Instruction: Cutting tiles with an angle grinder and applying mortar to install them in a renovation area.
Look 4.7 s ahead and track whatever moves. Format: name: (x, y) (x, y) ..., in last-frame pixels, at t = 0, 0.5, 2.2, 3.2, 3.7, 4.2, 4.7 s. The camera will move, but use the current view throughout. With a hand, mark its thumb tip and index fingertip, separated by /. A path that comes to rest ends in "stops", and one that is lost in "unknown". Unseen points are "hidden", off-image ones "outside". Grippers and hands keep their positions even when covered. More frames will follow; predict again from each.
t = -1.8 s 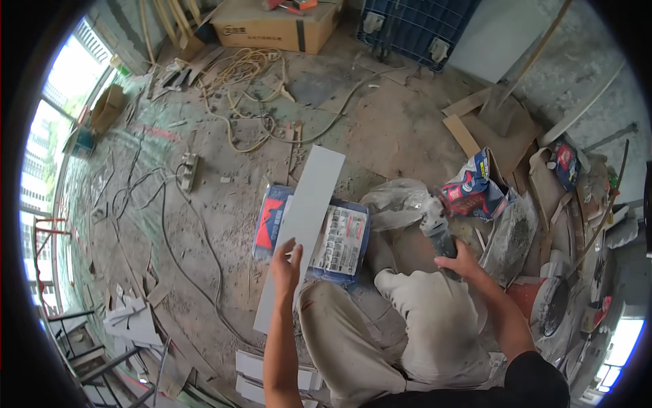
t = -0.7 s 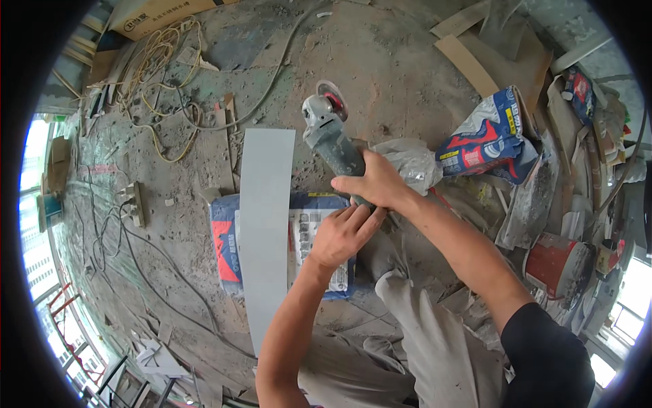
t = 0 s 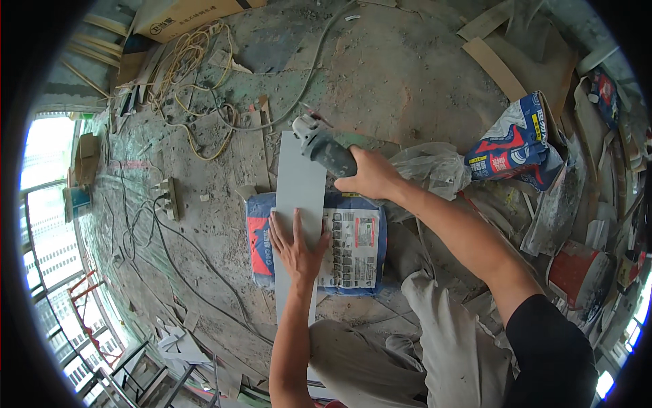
angle grinder with red disc: (330, 154) (326, 157) (329, 160) (328, 159) (329, 160) (343, 166) (403, 175)
right hand: (340, 183)/(351, 159) (338, 184)/(350, 166) (341, 188)/(351, 165) (339, 189)/(348, 162) (341, 188)/(349, 163) (353, 196)/(363, 173) (399, 204)/(408, 187)

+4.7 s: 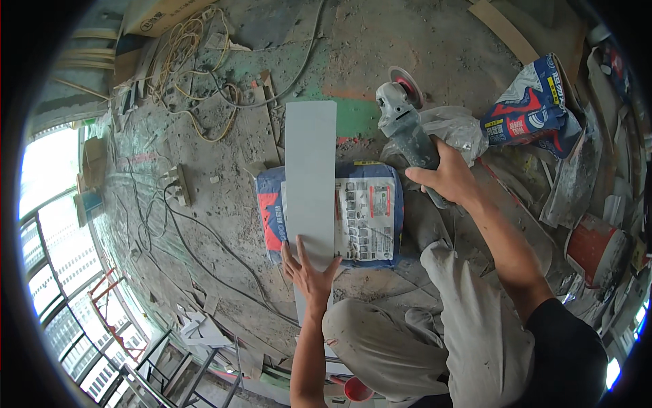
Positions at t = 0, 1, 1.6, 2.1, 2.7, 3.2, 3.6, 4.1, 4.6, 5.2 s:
long light grey tile strip: (311, 219) (250, 231) (268, 251) (264, 251) stops
angle grinder with red disc: (413, 141) (399, 153) (397, 162) (398, 176) (358, 200) (342, 230) stops
left hand: (339, 260)/(297, 236) (269, 218)/(239, 232) (248, 231)/(251, 264) (268, 265)/(253, 228) (267, 264)/(254, 219) (269, 265)/(255, 220) unknown
right hand: (410, 170)/(419, 153) (401, 183)/(405, 162) (394, 193)/(399, 172) (400, 208)/(402, 184) (374, 235)/(379, 202) (358, 258)/(366, 230) stops

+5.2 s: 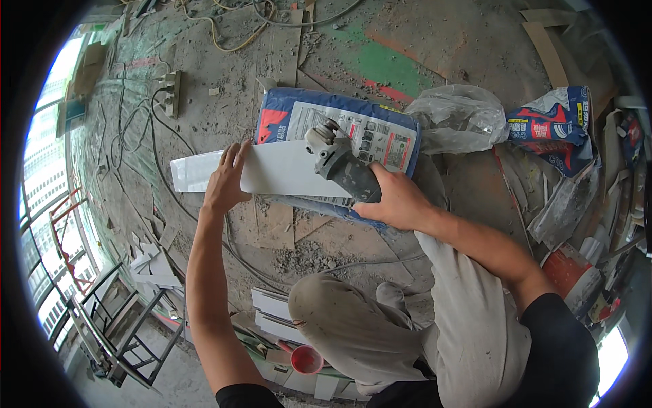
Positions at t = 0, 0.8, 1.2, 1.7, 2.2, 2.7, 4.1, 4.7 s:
long light grey tile strip: (252, 169) (252, 169) (252, 169) (252, 169) (252, 169) (252, 169) (254, 178) (236, 194)
angle grinder with red disc: (348, 171) (347, 172) (348, 173) (349, 178) (421, 109) (418, 91) (409, 59) (403, 62)
right hand: (359, 208)/(371, 180) (358, 209)/(371, 181) (355, 211)/(370, 184) (360, 215)/(373, 187) (408, 148)/(416, 134) (411, 120)/(426, 107) (406, 86)/(428, 59) (449, 105)/(470, 77)

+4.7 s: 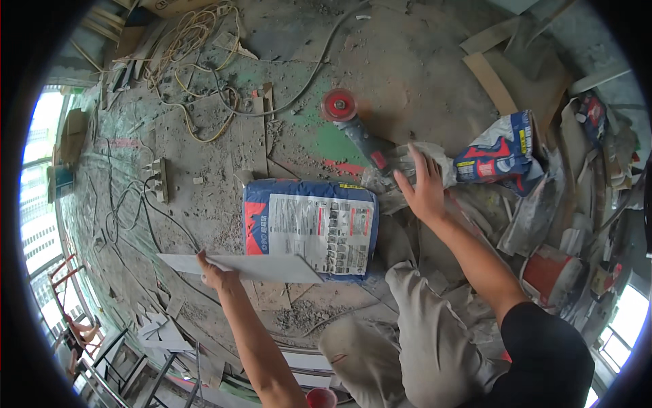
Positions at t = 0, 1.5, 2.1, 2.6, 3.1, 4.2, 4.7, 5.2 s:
long light grey tile strip: (234, 267) hidden hidden (609, 324) (608, 347) (609, 342) (603, 345) (591, 365)
right hand: (398, 175)/(413, 145) outside outside outside (568, 385)/(567, 383) (594, 357)/(591, 358) (579, 368)/(579, 367) (578, 362)/(576, 360)

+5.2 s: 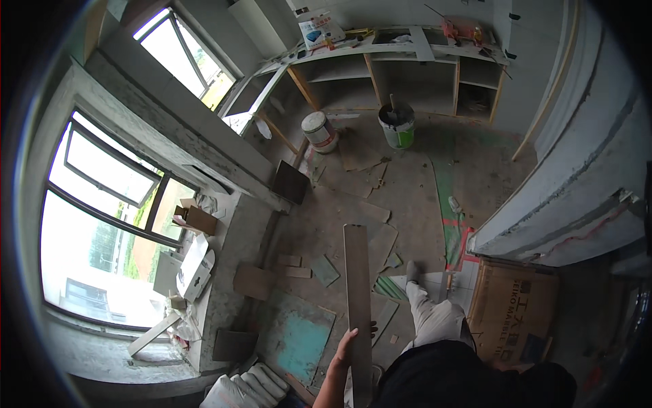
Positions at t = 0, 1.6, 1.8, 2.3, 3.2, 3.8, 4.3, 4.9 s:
long light grey tile strip: (360, 324) (337, 112) (339, 111) (337, 111) (343, 103) (347, 104) (342, 104) (319, 68)
flat metal trowel: hidden (394, 115) (395, 115) (400, 111) (374, 86) (383, 104) (388, 148) (379, 80)
left hand: (355, 329)/(370, 319) (329, 106)/(342, 117) (330, 106)/(344, 116) (328, 107)/(341, 115) (333, 98)/(346, 109) (338, 102)/(355, 106) (333, 102)/(350, 107) (306, 66)/(328, 67)
right hand: (482, 350)/(481, 346) (397, 115)/(399, 116) (400, 113)/(402, 114) (402, 112)/(405, 113) (370, 86)/(370, 90) (371, 109)/(374, 112) (389, 151)/(394, 151) (378, 87)/(386, 87)

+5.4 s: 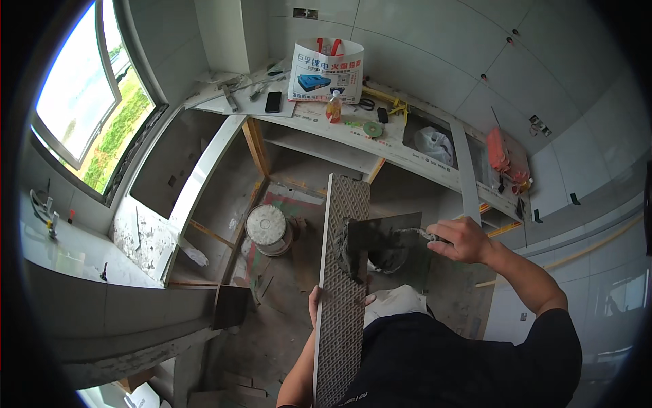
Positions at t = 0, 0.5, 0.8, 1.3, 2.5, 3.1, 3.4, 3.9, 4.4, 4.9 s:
long light grey tile strip: (342, 296) (319, 305) (313, 314) (316, 314) (300, 302) (303, 308) (303, 312) (307, 311) (308, 306) (302, 305)
flat metal trowel: (397, 232) (371, 202) (364, 195) (353, 183) (364, 305) (330, 232) (345, 205) (354, 170) (333, 290) (343, 211)
left hand: (316, 286)/(351, 267) (287, 299)/(328, 281) (278, 310)/(323, 285) (282, 306)/(330, 282) (266, 292)/(284, 282) (269, 299)/(287, 288) (270, 301)/(293, 292) (277, 301)/(303, 290) (278, 291)/(301, 280) (272, 286)/(303, 270)
right hand: (431, 248)/(433, 235) (403, 220)/(408, 209) (400, 199)/(401, 199) (396, 190)/(393, 177) (390, 314)/(390, 305) (354, 249)/(356, 258) (362, 218)/(371, 218) (370, 178)/(381, 182) (362, 282)/(375, 295) (369, 214)/(378, 218)

